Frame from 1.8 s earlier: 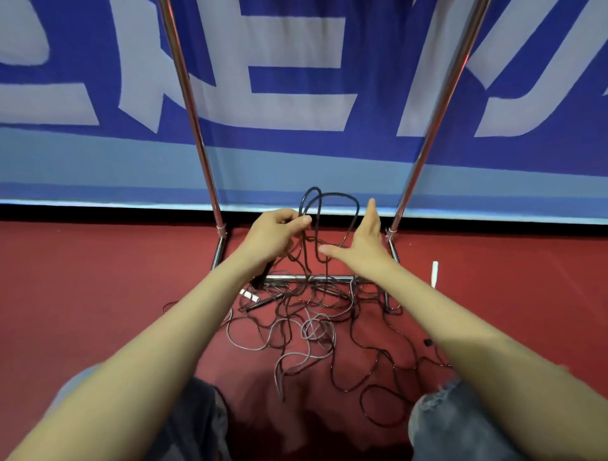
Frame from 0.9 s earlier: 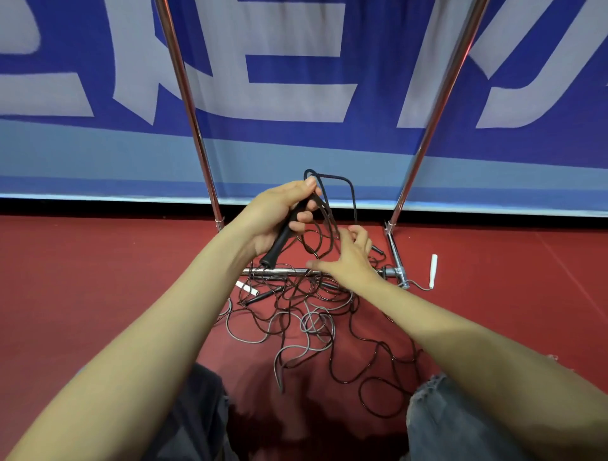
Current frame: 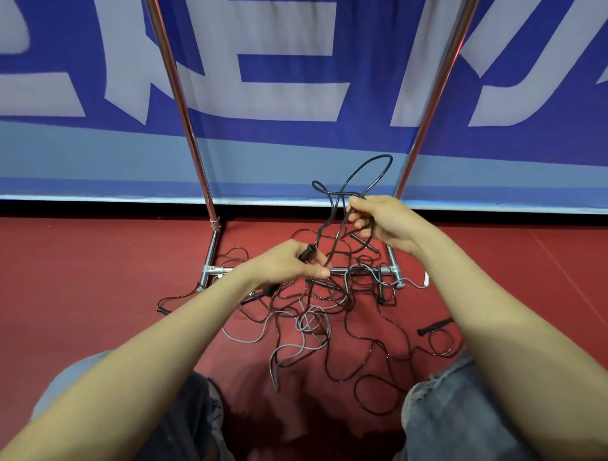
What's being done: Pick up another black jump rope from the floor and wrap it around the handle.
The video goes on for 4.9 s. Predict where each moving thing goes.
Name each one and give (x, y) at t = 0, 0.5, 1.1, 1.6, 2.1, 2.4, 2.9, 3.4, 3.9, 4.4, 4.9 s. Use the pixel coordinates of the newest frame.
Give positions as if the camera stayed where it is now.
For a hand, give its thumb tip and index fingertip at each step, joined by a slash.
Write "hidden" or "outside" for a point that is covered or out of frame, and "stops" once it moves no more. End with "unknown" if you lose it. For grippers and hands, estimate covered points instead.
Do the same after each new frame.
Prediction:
black jump rope: (318, 238) (280, 229) (277, 231) (300, 235) (284, 224) (285, 242) (297, 224) (279, 229) (311, 239) (303, 218) (297, 211)
left hand: (329, 272)/(327, 268) (311, 215)/(308, 217) (306, 210)/(304, 211) (308, 239)/(309, 250) (316, 202)/(315, 205) (313, 226)/(307, 227) (319, 224)/(318, 221) (297, 199)/(296, 200) (324, 247)/(324, 235) (317, 220)/(311, 217) (294, 178)/(294, 175)
right hand: (348, 200)/(347, 210) (343, 249)/(352, 248) (289, 260)/(286, 246) (339, 194)/(329, 196) (309, 256)/(299, 244) (326, 216)/(322, 221) (355, 205)/(329, 228) (331, 274)/(336, 282) (341, 202)/(334, 206) (344, 271)/(330, 252) (319, 256)/(321, 248)

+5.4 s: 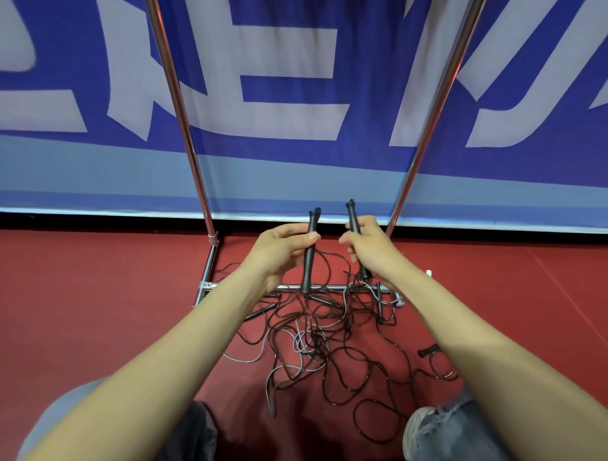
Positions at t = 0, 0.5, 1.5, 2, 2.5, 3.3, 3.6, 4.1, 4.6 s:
black jump rope: (313, 249) (327, 248) (350, 262) (360, 205) (351, 204) (350, 204) (334, 208) (327, 222) (329, 225)
left hand: (317, 238)/(315, 230) (317, 239)/(313, 232) (310, 234)/(304, 246) (326, 229)/(329, 218) (334, 240)/(327, 217) (339, 245)/(335, 242) (300, 191)/(301, 194) (306, 210)/(301, 205) (292, 197)/(283, 183)
right hand: (342, 235)/(344, 229) (320, 251)/(312, 229) (358, 272)/(338, 248) (367, 217)/(364, 196) (344, 207)/(344, 192) (329, 213)/(342, 190) (322, 224)/(326, 185) (319, 239)/(322, 197) (318, 252)/(333, 195)

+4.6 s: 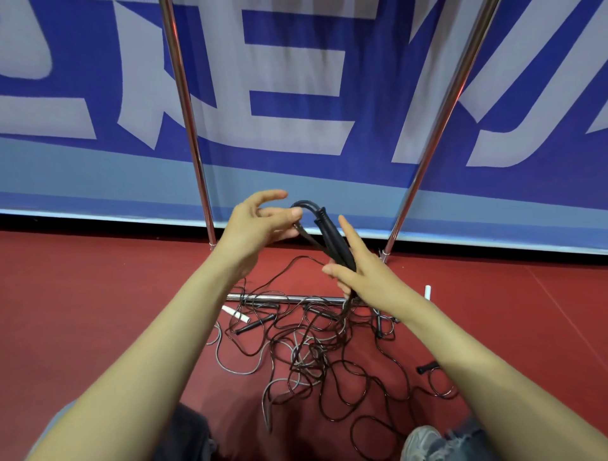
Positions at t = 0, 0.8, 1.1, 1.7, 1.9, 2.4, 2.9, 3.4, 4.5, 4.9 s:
black jump rope: (333, 240) (333, 240) (327, 235) (323, 230) (322, 231) (326, 230) (314, 226) (353, 197) (333, 302) (340, 249)
left hand: (299, 212)/(290, 197) (331, 232)/(331, 223) (324, 223)/(324, 223) (319, 216)/(317, 218) (318, 216)/(318, 218) (329, 225)/(325, 211) (311, 209)/(308, 205) (353, 249)/(346, 267) (333, 281)/(326, 281) (345, 261)/(343, 269)
right hand: (322, 266)/(338, 211) (315, 269)/(344, 207) (322, 251)/(334, 206) (326, 243)/(324, 206) (324, 246)/(322, 210) (311, 263)/(309, 226) (310, 251)/(314, 215) (351, 221)/(364, 181) (344, 316)/(339, 294) (359, 260)/(351, 228)

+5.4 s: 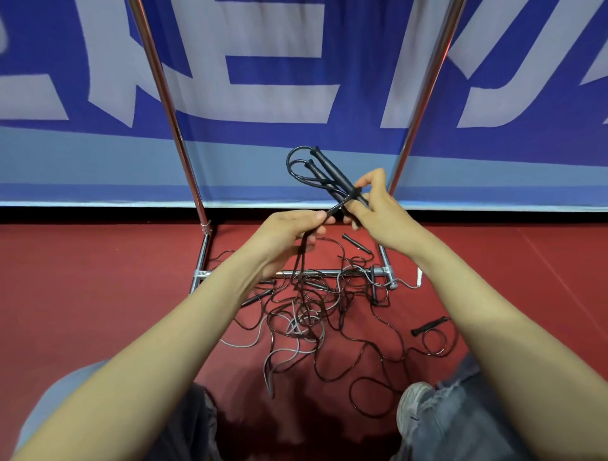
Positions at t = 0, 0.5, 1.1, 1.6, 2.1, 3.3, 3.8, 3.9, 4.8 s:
black jump rope: (337, 183) (336, 173) (321, 291) (339, 182) (325, 195) (334, 184) (333, 194) (334, 195) (329, 190)
left hand: (328, 214)/(336, 221) (319, 210)/(329, 238) (323, 271)/(315, 269) (318, 206)/(331, 222) (318, 217)/(313, 239) (311, 194)/(316, 216) (294, 190)/(303, 184) (294, 195)/(303, 187) (309, 214)/(301, 212)
right hand: (346, 198)/(356, 190) (351, 196)/(360, 182) (331, 297)/(331, 282) (347, 202)/(346, 169) (346, 210)/(343, 194) (340, 203)/(340, 185) (340, 208)/(333, 178) (340, 208)/(334, 178) (337, 205)/(336, 185)

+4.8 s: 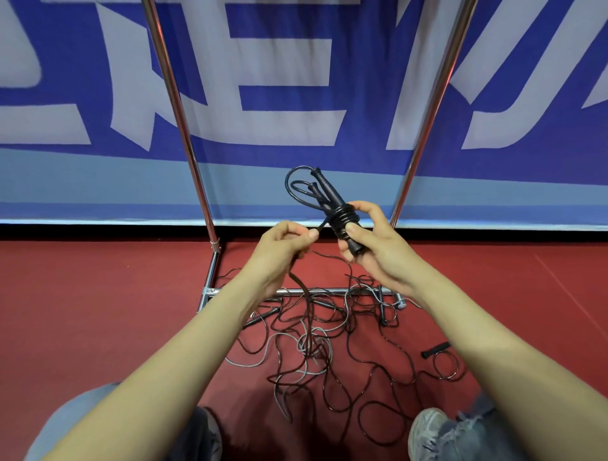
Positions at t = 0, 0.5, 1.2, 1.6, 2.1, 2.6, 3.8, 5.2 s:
black jump rope: (337, 213) (328, 220) (326, 229) (331, 226) (331, 227) (331, 227) (323, 288) (325, 298)
left hand: (317, 235)/(310, 234) (309, 217)/(321, 231) (318, 231)/(321, 237) (322, 234)/(336, 231) (320, 226)/(332, 236) (318, 230)/(333, 236) (322, 267)/(313, 264) (313, 279)/(311, 273)
right hand: (345, 227)/(344, 208) (335, 235)/(334, 217) (330, 248)/(333, 213) (334, 241)/(330, 214) (334, 248)/(327, 214) (332, 242)/(324, 213) (324, 292)/(322, 261) (324, 299)/(318, 290)

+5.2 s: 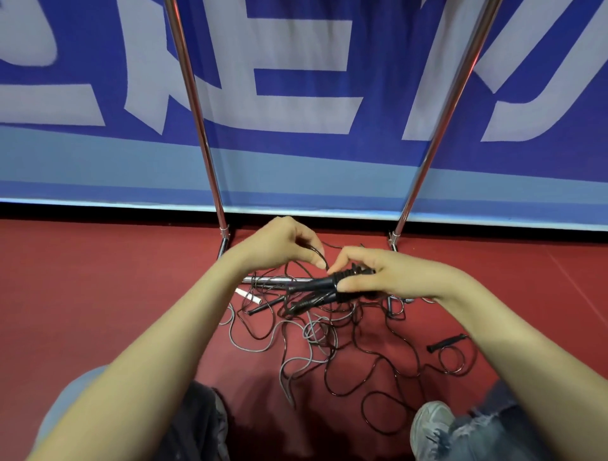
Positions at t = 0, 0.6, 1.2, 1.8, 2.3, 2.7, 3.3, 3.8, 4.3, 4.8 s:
black jump rope: (337, 286) (368, 214) (379, 193) (342, 289) (369, 212) (381, 195) (347, 283) (359, 231) (369, 204) (341, 277)
left hand: (326, 267)/(324, 260) (338, 233)/(344, 242) (333, 233)/(345, 255) (332, 274)/(329, 271) (339, 227)/(347, 216) (337, 235)/(348, 246) (329, 266)/(333, 262) (338, 228)/(346, 219) (336, 233)/(332, 256) (323, 260)/(319, 262)
right hand: (336, 287)/(331, 278) (368, 219)/(361, 189) (378, 201)/(381, 183) (351, 290)/(340, 282) (366, 219)/(361, 195) (383, 202)/(381, 174) (354, 284)/(332, 271) (362, 240)/(352, 206) (370, 215)/(362, 178) (343, 281)/(328, 267)

